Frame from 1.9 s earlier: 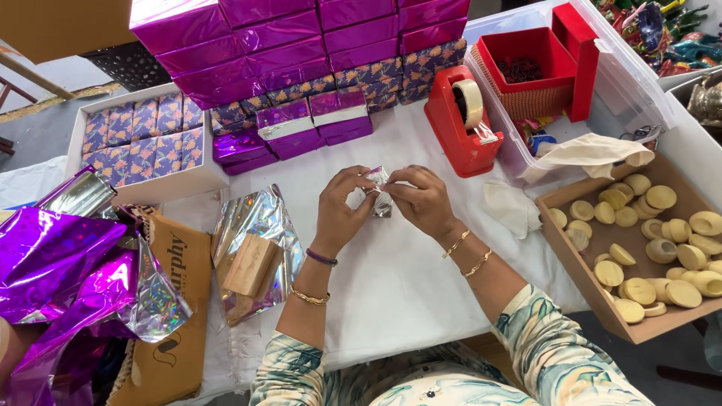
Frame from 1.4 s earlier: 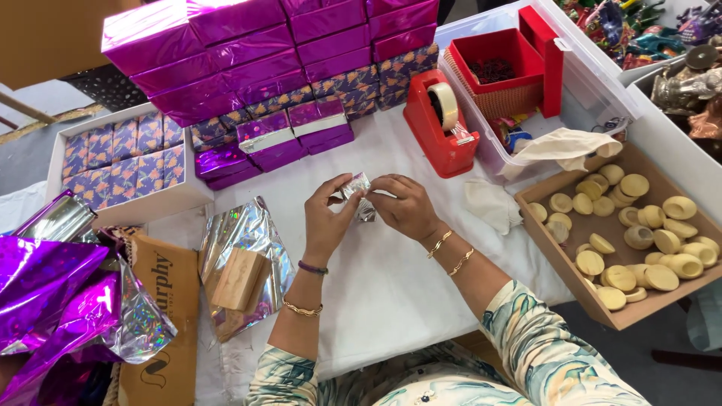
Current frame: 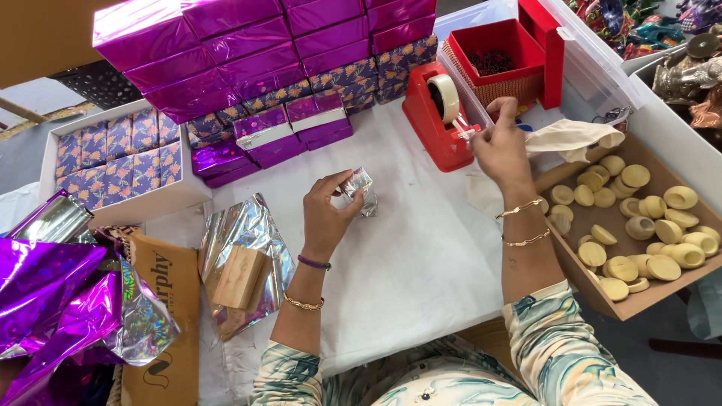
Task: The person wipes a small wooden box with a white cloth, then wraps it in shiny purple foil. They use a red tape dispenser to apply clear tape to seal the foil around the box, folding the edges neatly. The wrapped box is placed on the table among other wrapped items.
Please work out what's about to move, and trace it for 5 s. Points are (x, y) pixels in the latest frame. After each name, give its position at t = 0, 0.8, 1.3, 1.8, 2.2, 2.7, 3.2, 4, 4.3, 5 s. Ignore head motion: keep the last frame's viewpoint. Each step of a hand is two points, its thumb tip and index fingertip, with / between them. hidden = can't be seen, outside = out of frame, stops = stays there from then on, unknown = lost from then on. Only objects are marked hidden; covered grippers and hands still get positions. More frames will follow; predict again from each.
piece of clear tape: (467, 132) (466, 134) (464, 137) (464, 134) (464, 141) (426, 170) (368, 188) (374, 197) (370, 199) (362, 191)
right hand: (478, 132)/(494, 109) (467, 141)/(479, 144) (469, 140)/(483, 144) (466, 140)/(473, 148) (470, 143)/(479, 153) (429, 170)/(440, 169) (373, 196)/(384, 191) (378, 196)/(381, 195) (379, 196)/(379, 197) (368, 188)/(395, 181)

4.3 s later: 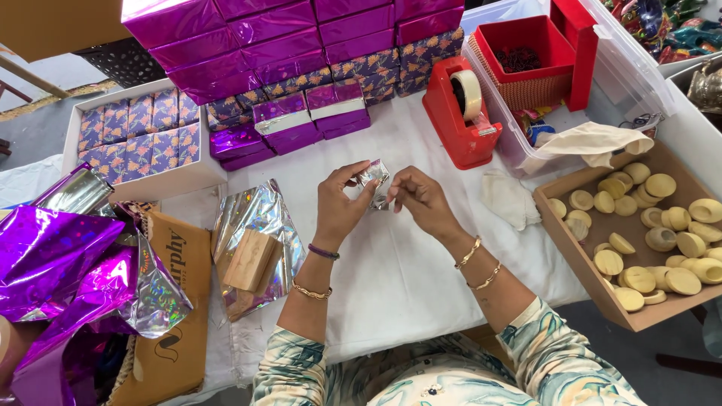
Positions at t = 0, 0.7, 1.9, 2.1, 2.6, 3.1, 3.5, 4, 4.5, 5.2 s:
small foil-wrapped wooden box: (377, 183) (376, 183) (397, 174) (377, 193) (371, 185) (380, 179) (372, 186) (377, 188) (388, 186) (383, 182)
left hand: (376, 182)/(369, 161) (375, 182)/(368, 161) (383, 191)/(364, 153) (369, 183)/(361, 159) (369, 186)/(357, 171) (364, 192)/(344, 144) (381, 188)/(377, 173) (388, 196)/(379, 193) (388, 209)/(369, 154) (380, 181)/(386, 180)
right hand: (394, 187)/(395, 188) (384, 179)/(412, 173) (394, 190)/(399, 157) (392, 202)/(390, 177) (387, 209)/(385, 181) (385, 200)/(387, 176) (373, 216)/(377, 181) (376, 215)/(381, 184) (380, 211)/(380, 177) (388, 186)/(384, 176)

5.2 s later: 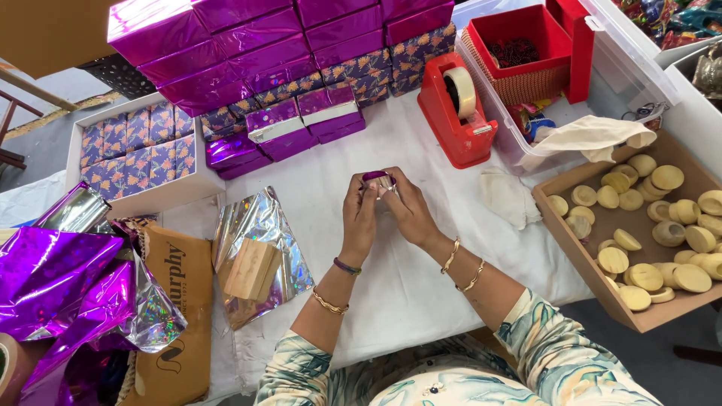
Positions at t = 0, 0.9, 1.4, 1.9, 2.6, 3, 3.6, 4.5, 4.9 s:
left hand: (374, 185)/(380, 184) (377, 190)/(370, 188) (379, 190)/(367, 181) (372, 187)/(348, 170) (373, 188)/(368, 179) (372, 187)/(370, 178) (382, 197)/(378, 176) (381, 193)/(378, 181) (383, 193)/(378, 184)
right hand: (381, 190)/(377, 180) (391, 182)/(385, 175) (389, 184)/(383, 180) (384, 187)/(403, 165) (385, 181)/(377, 156) (383, 184)/(377, 173) (385, 185)/(394, 165) (461, 121)/(461, 119) (482, 121)/(488, 121)

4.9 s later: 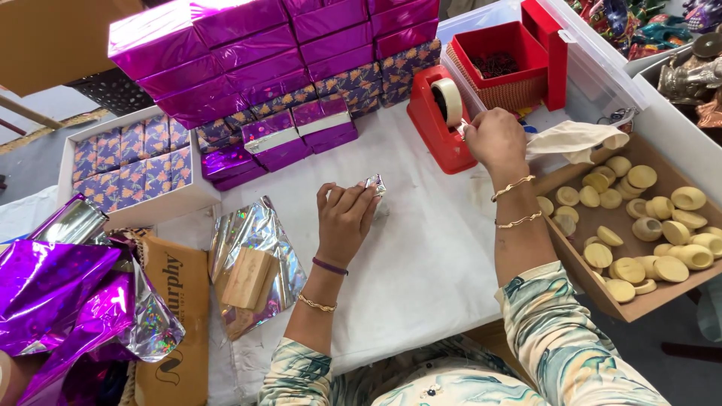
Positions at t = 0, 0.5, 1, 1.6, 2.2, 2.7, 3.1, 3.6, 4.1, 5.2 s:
right hand: (467, 128)/(473, 128) (472, 119)/(476, 120) (478, 142)/(491, 125) (472, 145)/(486, 150) (469, 144)/(475, 145) (481, 152)/(476, 155) (471, 143)/(470, 147) (474, 121)/(481, 122) (467, 130)/(471, 128) (475, 133)/(474, 127)

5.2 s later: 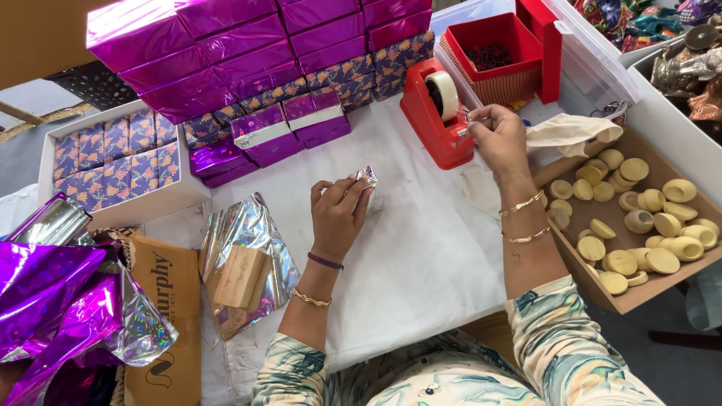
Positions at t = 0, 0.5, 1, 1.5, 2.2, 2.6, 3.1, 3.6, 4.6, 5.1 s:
piece of clear tape: (465, 116) (471, 132) (469, 138) (467, 151) (395, 180) (381, 169) (380, 170) (379, 168) (383, 168) (403, 149)
right hand: (471, 126)/(469, 120) (481, 138)/(495, 135) (471, 146)/(478, 152) (464, 154)/(473, 155) (392, 188)/(408, 176) (378, 168)/(393, 155) (374, 173)/(386, 161) (379, 169)/(384, 157) (383, 170)/(388, 154) (400, 163)/(409, 158)

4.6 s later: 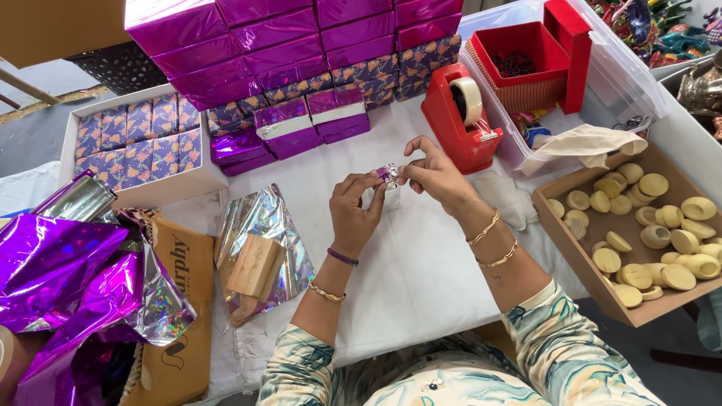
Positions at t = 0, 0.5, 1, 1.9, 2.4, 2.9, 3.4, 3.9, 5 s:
piece of clear tape: (400, 168) (422, 150) (392, 159) (396, 157) (397, 157) (390, 160) (399, 153) (407, 157) (388, 161)
left hand: (383, 186)/(380, 180) (382, 184)/(374, 168) (385, 189)/(364, 160) (378, 190)/(373, 187) (395, 191)/(381, 182) (395, 194)/(384, 188) (384, 186)/(368, 163) (379, 189)/(364, 162) (379, 187)/(370, 167)
right hand: (401, 169)/(406, 155) (420, 164)/(428, 159) (389, 182)/(391, 172) (391, 181)/(397, 177) (414, 168)/(398, 167) (393, 182)/(398, 178) (394, 183)/(392, 174) (399, 195)/(394, 181) (397, 176)/(391, 167)

